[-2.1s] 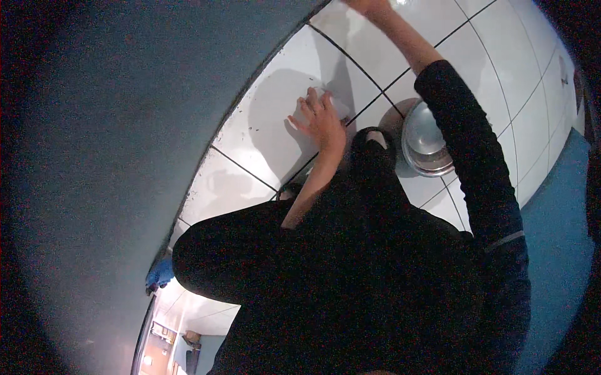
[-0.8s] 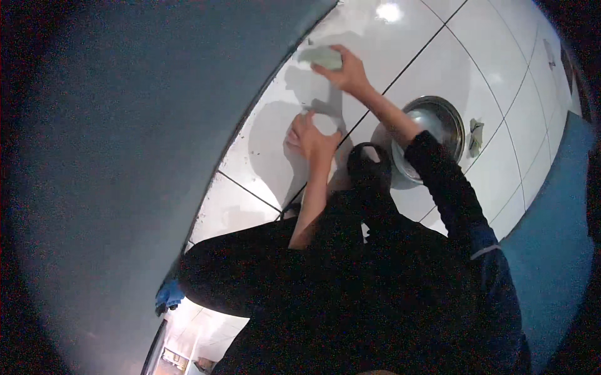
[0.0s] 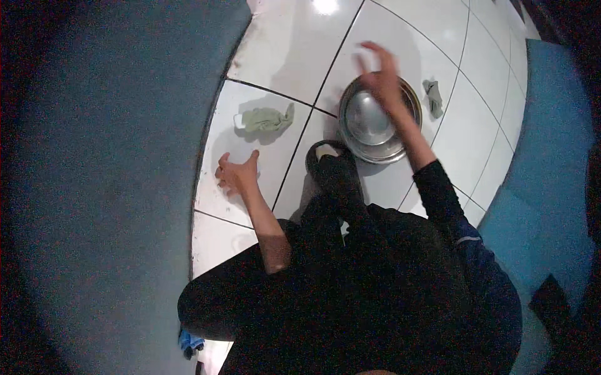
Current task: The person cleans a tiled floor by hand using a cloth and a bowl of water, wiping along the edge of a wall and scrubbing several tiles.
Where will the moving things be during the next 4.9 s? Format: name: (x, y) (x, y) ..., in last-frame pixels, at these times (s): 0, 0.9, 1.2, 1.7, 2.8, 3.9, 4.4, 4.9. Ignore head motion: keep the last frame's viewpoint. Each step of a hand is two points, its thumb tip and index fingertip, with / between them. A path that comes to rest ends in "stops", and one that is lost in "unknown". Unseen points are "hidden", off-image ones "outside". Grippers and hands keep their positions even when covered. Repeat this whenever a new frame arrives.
grey cloth: (433, 97) (310, 38) (245, 84) (237, 72) (246, 47) (264, 7) (272, 43) (322, 8)
left hand: (257, 157)/(226, 158) (299, 130)/(271, 113) (298, 135)/(278, 118) (298, 130)/(278, 117) (296, 130)/(278, 120) (298, 127)/(280, 120) (292, 128)/(277, 122) (279, 136)/(270, 129)
right hand: (357, 65)/(364, 52) (312, 37)/(304, 26) (242, 99)/(228, 90) (245, 77)/(234, 75) (243, 56)/(244, 53) (267, 2)/(262, 2) (271, 56)/(265, 54) (304, 10)/(297, 5)

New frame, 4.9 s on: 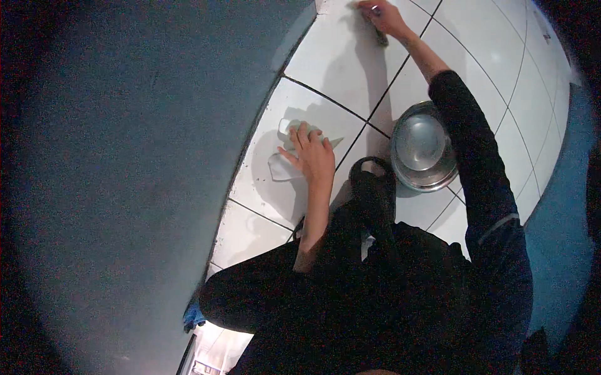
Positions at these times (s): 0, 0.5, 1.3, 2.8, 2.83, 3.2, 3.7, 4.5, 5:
grey cloth: (374, 21) (326, 84) (448, 118) (413, 137) (412, 135) (416, 136) (426, 148) (409, 129) (439, 143)
left hand: (319, 145)/(311, 137) (319, 144)/(307, 138) (349, 130)/(335, 118) (404, 161)/(404, 147) (404, 161)/(404, 147) (404, 156)/(408, 140) (421, 154)/(421, 140) (404, 163)/(410, 143) (426, 149)/(418, 121)
right hand: (355, 20)/(348, 13) (329, 89)/(319, 87) (459, 120)/(454, 96) (409, 149)/(411, 140) (407, 153)/(408, 145) (412, 153)/(413, 146) (435, 151)/(437, 144) (411, 153)/(411, 141) (460, 143)/(453, 137)

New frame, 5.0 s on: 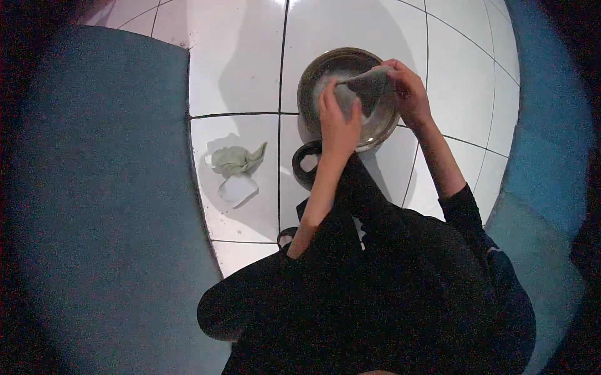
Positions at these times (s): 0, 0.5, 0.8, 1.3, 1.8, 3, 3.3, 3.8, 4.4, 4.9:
grey cloth: (365, 88) (363, 88) (365, 88) (348, 99) (337, 96) (190, 110) (195, 95) (198, 74) (203, 50) (209, 27)
left hand: (355, 101)/(331, 78) (358, 95)/(347, 84) (373, 103)/(367, 87) (351, 112)/(337, 88) (339, 103)/(327, 89) (326, 126)/(314, 112) (330, 127)/(321, 113) (330, 125)/(321, 111) (326, 124)/(316, 110) (332, 132)/(321, 114)
right hand: (388, 76)/(378, 73) (378, 69)/(370, 64) (375, 68)/(353, 74) (346, 73)/(343, 87) (340, 66)/(335, 85) (208, 109)/(194, 108) (213, 95)/(196, 91) (217, 5)/(213, 2) (217, 50)/(204, 53) (214, 32)/(210, 30)

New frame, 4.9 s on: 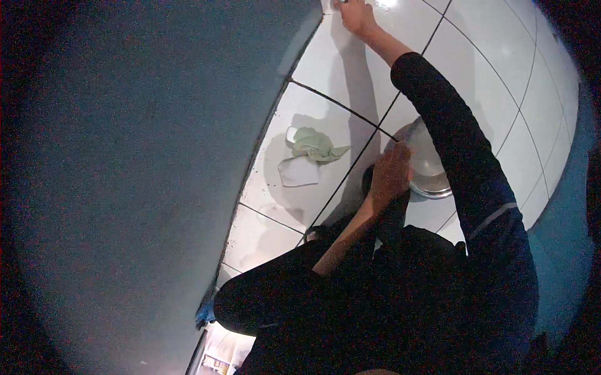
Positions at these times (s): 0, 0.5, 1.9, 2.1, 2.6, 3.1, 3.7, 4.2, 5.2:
grey cloth: (340, 4) (294, 73) (316, 32) (339, 11) (326, 39) (334, 82) (388, 56) (309, 79) (301, 85)
left hand: (408, 167)/(407, 148) (406, 166)/(406, 151) (405, 165)/(405, 148) (408, 166)/(409, 148) (404, 166)/(402, 149) (402, 166)/(402, 151) (407, 164)/(405, 148) (411, 173)/(407, 156) (408, 173)/(404, 160)
right hand: (342, 12)/(338, 7) (303, 79)/(300, 72) (329, 43)/(316, 31) (347, 29)/(336, 19) (339, 51)/(336, 44) (341, 91)/(334, 85) (390, 70)/(387, 63) (323, 88)/(318, 87) (320, 96)/(313, 96)

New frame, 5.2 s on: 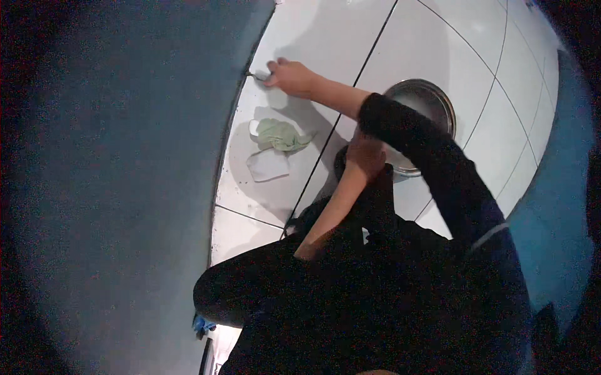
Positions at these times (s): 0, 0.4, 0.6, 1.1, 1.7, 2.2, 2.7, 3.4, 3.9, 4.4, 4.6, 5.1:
grey cloth: (262, 76) (287, 3) outside (356, 10) (376, 16) (377, 12) outside outside (334, 0) (281, 85) (309, 68) (303, 99)
left hand: (383, 153)/(377, 139) (380, 147)/(377, 129) (378, 146)/(378, 131) (383, 145)/(383, 132) (382, 144)/(384, 131) (382, 145)/(383, 132) (378, 147)/(379, 134) (398, 116)/(378, 80) (470, 167)/(482, 149) (470, 187)/(487, 172) (464, 191)/(485, 172) (451, 222)/(487, 170)
right hand: (282, 85)/(275, 86) (296, 15)/(290, 8) outside (364, 24)/(361, 16) (373, 25)/(376, 24) (377, 22)/(375, 18) (358, 5)/outside (333, 6)/outside (340, 15)/(333, 9) (302, 88)/(295, 83) (322, 72)/(321, 66) (321, 98)/(318, 94)

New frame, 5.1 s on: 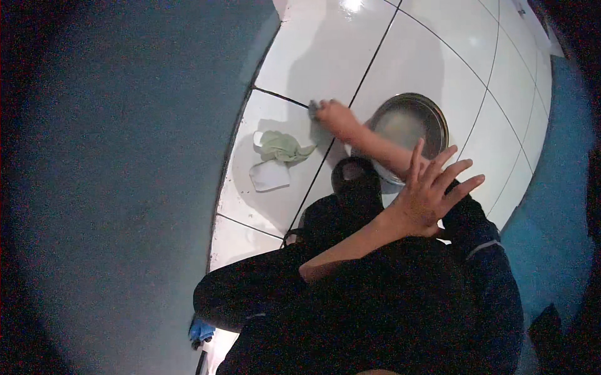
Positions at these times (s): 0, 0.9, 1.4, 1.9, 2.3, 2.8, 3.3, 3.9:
grey cloth: (315, 111) (367, 51) (401, 64) (421, 130) stops
light green cloth with white soap bar: (282, 146) (282, 146) (282, 146) (282, 146) (282, 146) (287, 142) (350, 126) (416, 145)
left hand: (452, 230)/(485, 179) (459, 202)/(449, 140) (454, 211)/(452, 156) (340, 122)/(311, 104) (277, 141)/(248, 131) (288, 140)/(273, 150) (310, 122)/(299, 132) (379, 139)/(355, 125)
right hand: (332, 111)/(328, 107) (381, 57)/(374, 50) (400, 62)/(396, 52) (419, 143)/(422, 126) (415, 132)/(420, 119) (306, 152)/(298, 127) (352, 142)/(363, 118) (416, 158)/(419, 135)

